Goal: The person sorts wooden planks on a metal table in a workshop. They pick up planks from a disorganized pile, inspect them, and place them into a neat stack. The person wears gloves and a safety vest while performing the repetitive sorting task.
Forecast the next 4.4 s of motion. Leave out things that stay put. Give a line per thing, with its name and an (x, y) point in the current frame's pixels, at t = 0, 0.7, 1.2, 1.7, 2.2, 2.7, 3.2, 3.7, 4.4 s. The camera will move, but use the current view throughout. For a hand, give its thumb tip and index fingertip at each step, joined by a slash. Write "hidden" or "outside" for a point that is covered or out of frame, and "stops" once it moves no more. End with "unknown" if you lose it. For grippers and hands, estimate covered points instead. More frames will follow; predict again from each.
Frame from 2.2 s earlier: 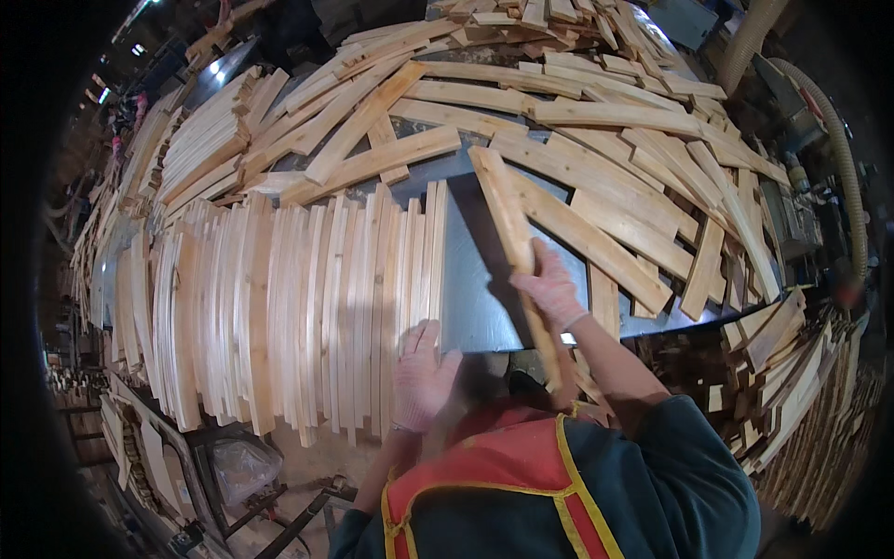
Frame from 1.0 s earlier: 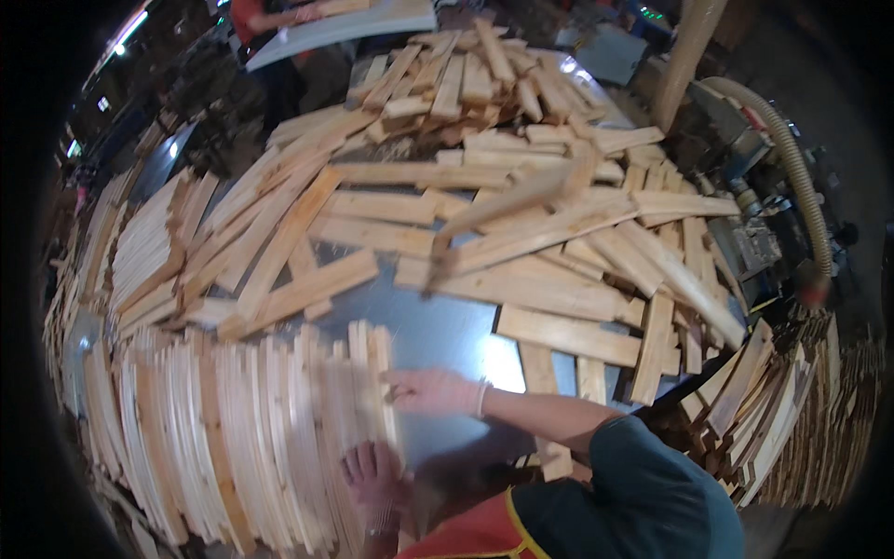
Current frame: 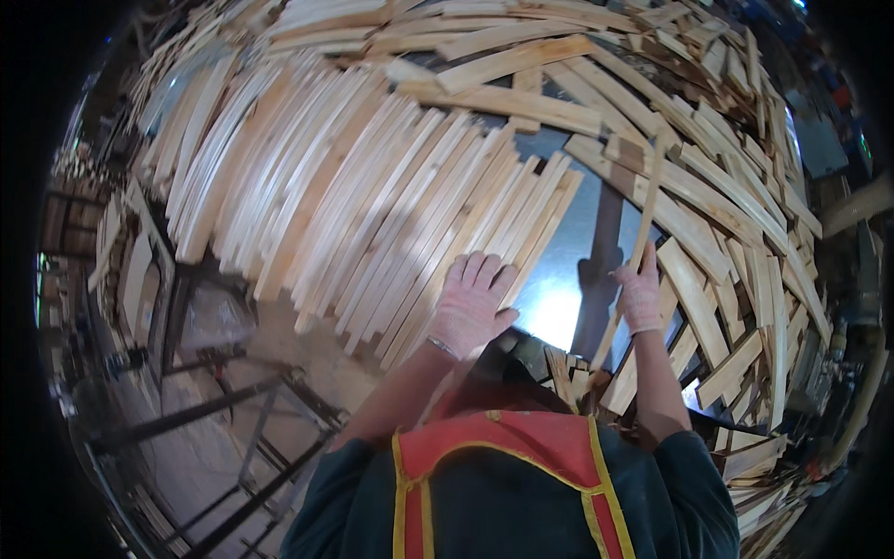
small bundle of wooden planks: (496, 252) (505, 274) (536, 268) (675, 125) (485, 287) (449, 290) (404, 311) stops
left hand: (509, 311)/(507, 267) (434, 359)/(441, 359) (527, 260)/(482, 238) (631, 201)/(543, 79) (435, 265)/(450, 239) (355, 360)/(354, 357) (359, 296)/(375, 291) (335, 290)/(355, 287) (310, 290)/(320, 291)
right hand: (619, 271)/(639, 242) (560, 270)/(582, 254) (573, 254)/(578, 248) (737, 207)/(752, 181) (550, 312)/(566, 278) (540, 294)/(544, 265) (545, 305)/(561, 284) (479, 269)/(498, 233) (372, 233)/(384, 234)

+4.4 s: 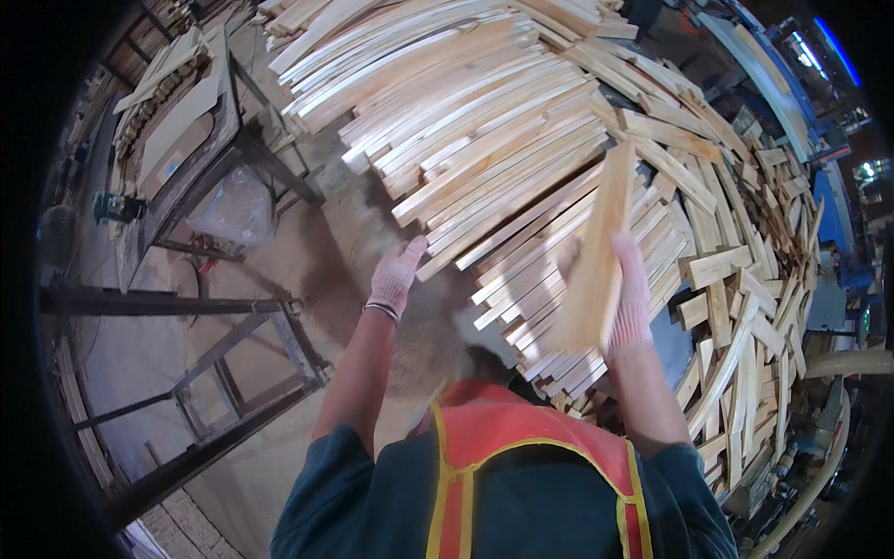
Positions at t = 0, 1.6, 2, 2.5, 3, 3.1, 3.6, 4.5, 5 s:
tan wooden plank: (601, 252) (580, 225) hidden hidden hidden hidden hidden hidden hidden
large bundle of wooden planks: hidden (585, 240) (585, 240) (582, 256) (589, 264) (577, 268) (602, 269) (613, 23) outside
left hand: (422, 238)/(419, 243) (545, 280)/(524, 255) (381, 130)/(379, 105) (378, 224)/(373, 221) (456, 308)/(452, 309) (461, 315)/(452, 302) (527, 289)/(517, 231) outside outside
right hand: (610, 234)/(588, 234) (549, 286)/(560, 259) (646, 338)/(665, 336) (600, 326)/(614, 322) (622, 335)/(629, 324) (627, 337)/(632, 327) (631, 331)/(624, 327) (682, 69)/(673, 68) (589, 28)/(594, 24)

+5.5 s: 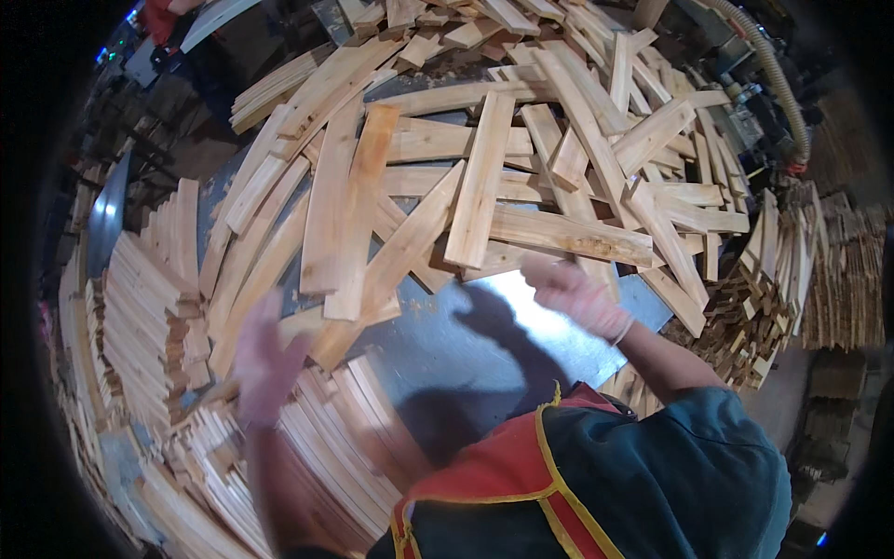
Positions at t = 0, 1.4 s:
left hand: (298, 328)/(281, 288) (449, 457)/(428, 442)
right hand: (536, 306)/(531, 267) (520, 411)/(506, 373)

